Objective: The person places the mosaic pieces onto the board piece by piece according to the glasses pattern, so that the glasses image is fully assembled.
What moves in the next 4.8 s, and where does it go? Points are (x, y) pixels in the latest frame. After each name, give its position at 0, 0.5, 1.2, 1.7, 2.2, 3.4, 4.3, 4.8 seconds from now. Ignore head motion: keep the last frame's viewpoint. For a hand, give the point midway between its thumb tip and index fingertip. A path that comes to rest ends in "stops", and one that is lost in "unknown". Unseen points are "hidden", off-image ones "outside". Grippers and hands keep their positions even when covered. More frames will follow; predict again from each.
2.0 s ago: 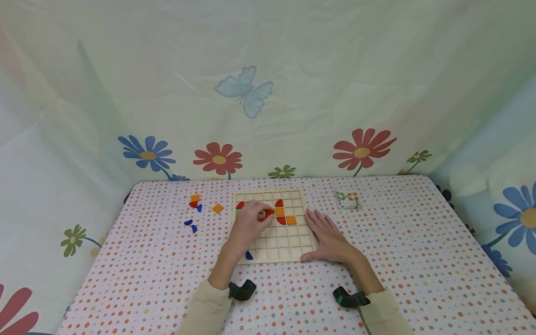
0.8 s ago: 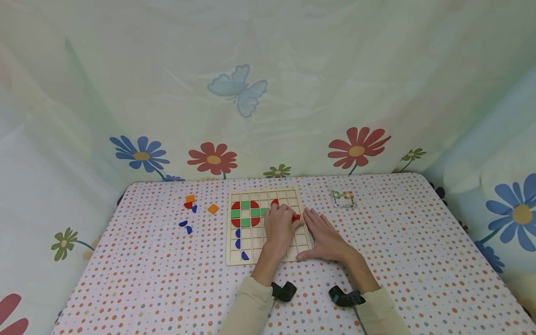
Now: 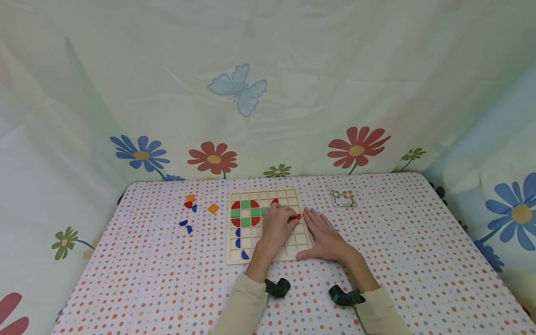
orange square mosaic piece: (213, 208) (213, 208) (213, 208) (213, 208) (213, 208) (253, 202) (296, 208) (297, 210)
left hand: (310, 218) (308, 218) (199, 211) (199, 213) (222, 213) (266, 206) (308, 212) (307, 212)

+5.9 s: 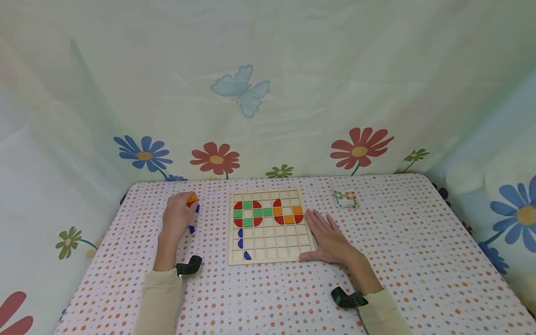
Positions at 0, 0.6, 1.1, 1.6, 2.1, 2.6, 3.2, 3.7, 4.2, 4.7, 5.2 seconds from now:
red quarter-circle mosaic piece: (189, 205) (188, 203) (184, 206) (184, 207) (189, 198) (237, 198) (294, 200) stops
left hand: (208, 197) (203, 203) (197, 209) (196, 209) (204, 198) (251, 200) (306, 205) (308, 205) (307, 204) (308, 203) (268, 198)

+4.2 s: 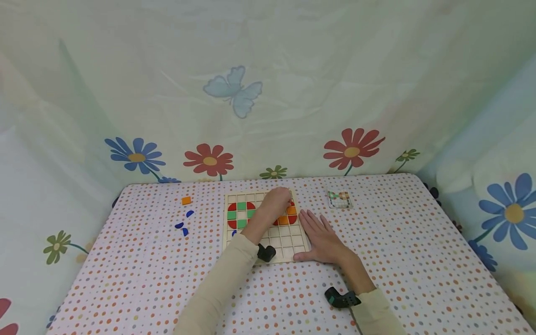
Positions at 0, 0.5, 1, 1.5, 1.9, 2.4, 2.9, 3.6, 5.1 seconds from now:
orange square mosaic piece: (186, 200) (186, 200) (186, 200) (186, 200) (186, 200) (187, 200) (196, 194) (267, 199) (280, 204)
left hand: (301, 205) (302, 204) (262, 199) (204, 194) (199, 198) (199, 200) (211, 195) (280, 204) (295, 206)

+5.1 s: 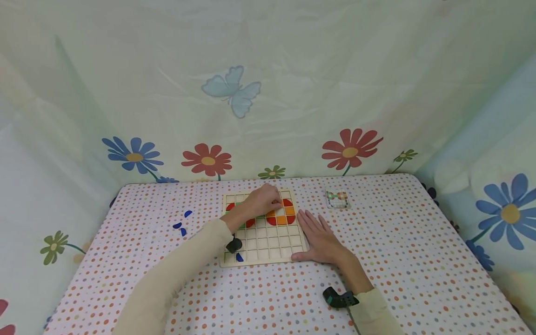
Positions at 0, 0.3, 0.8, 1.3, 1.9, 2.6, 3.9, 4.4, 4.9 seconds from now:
blue semicircle mosaic piece: (177, 225) (177, 225) (177, 225) (176, 224) (171, 221) (290, 228) stops
left hand: (293, 206) (276, 199) (195, 222) (189, 224) (190, 223) (303, 233) (268, 226) (196, 215) (201, 213)

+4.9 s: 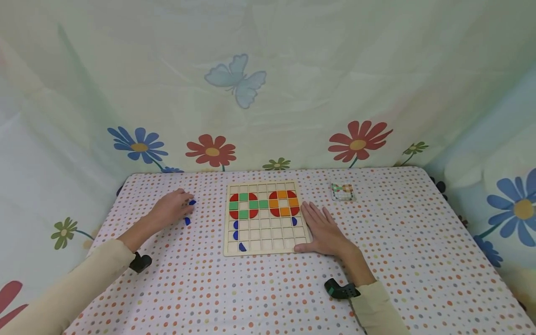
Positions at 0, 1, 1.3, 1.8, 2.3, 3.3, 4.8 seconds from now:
blue semicircle mosaic piece: (192, 202) (191, 203) (260, 220) (296, 232) (298, 231) (297, 231) hidden
left hand: (205, 204) (208, 206) (272, 225) (309, 238) (314, 237) (308, 238) (307, 242)

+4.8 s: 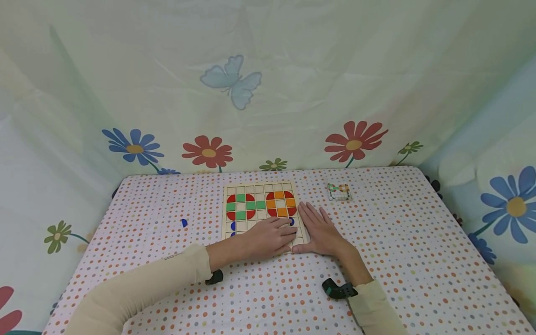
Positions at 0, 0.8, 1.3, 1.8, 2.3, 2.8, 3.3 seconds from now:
blue semicircle mosaic piece: (184, 222) (184, 222) (185, 222) (191, 220) (277, 242) (288, 243) (287, 245)
left hand: (304, 242) (203, 223) (198, 223) (210, 223) (292, 243) (304, 246) (304, 247)

